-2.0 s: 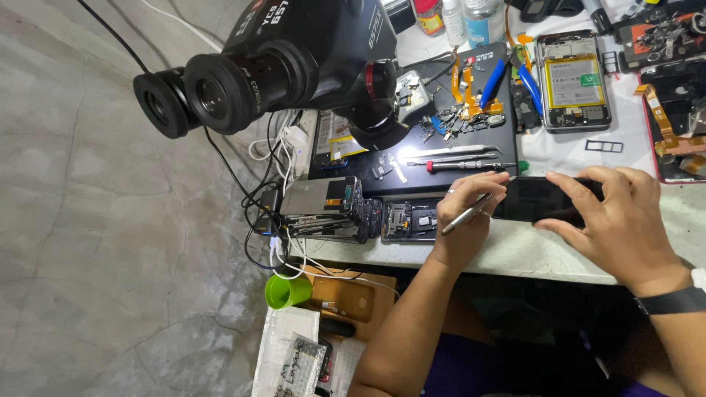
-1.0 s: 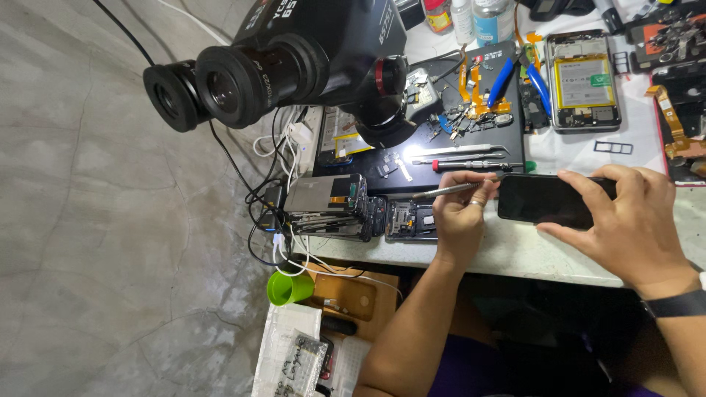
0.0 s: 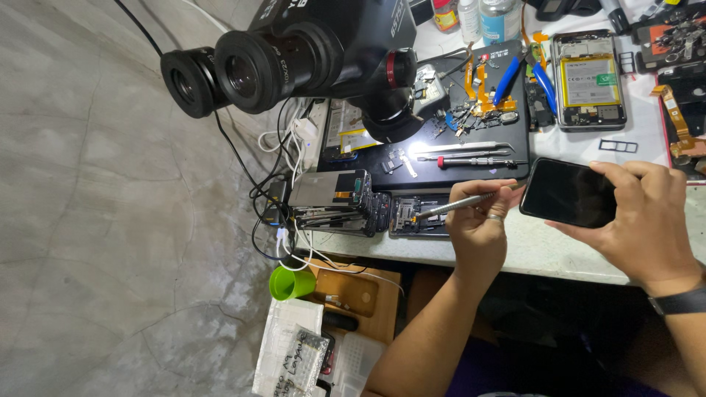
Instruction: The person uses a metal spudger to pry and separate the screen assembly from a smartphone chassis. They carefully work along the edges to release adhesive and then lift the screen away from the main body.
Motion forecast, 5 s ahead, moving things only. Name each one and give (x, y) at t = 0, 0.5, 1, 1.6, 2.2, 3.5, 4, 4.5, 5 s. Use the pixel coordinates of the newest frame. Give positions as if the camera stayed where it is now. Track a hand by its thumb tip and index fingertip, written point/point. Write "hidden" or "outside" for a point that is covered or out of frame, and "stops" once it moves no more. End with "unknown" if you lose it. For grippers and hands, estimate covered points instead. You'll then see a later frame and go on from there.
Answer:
silver metal spudger: (463, 203) (470, 205) (486, 220) (490, 216) (464, 190) (490, 223) (495, 239) (479, 226) (479, 224)
left hand: (505, 191)/(496, 185) (511, 191)/(503, 188) (522, 198)/(514, 195) (524, 195)/(517, 191) (507, 185)/(500, 182) (529, 198)/(522, 196) (527, 211)/(519, 209) (522, 206)/(512, 204) (521, 206)/(511, 203)
right hand: (556, 226)/(599, 169) (555, 223)/(599, 170) (561, 224)/(597, 173) (572, 226)/(601, 176) (570, 223)/(603, 175) (574, 223)/(613, 176) stops

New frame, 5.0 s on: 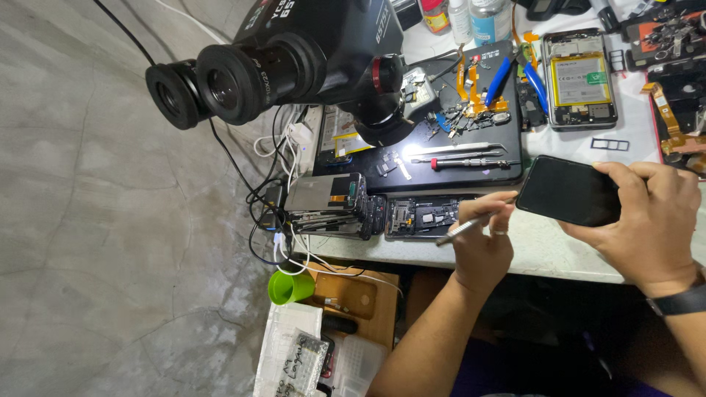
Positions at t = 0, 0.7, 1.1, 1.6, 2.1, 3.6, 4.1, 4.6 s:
black smartphone: (570, 192) (573, 189) (570, 191) (572, 190) (571, 192) (549, 208) stops
silver metal spudger: (470, 225) (458, 203) (477, 222) (462, 197) (496, 231) (475, 225) (483, 222) (486, 222)
left hand: (511, 205)/(500, 203) (502, 196)/(490, 191) (515, 202)/(502, 199) (506, 190)/(492, 186) (517, 198)/(512, 197) (510, 205)/(504, 201) (519, 206)/(513, 201) (521, 205)/(516, 201)
right hand: (568, 218)/(606, 173) (567, 216)/(608, 174) (565, 217)/(603, 171) (568, 216)/(608, 175) (570, 216)/(603, 175) (543, 247)/(561, 181) (545, 238)/(557, 184) (546, 237)/(556, 185)

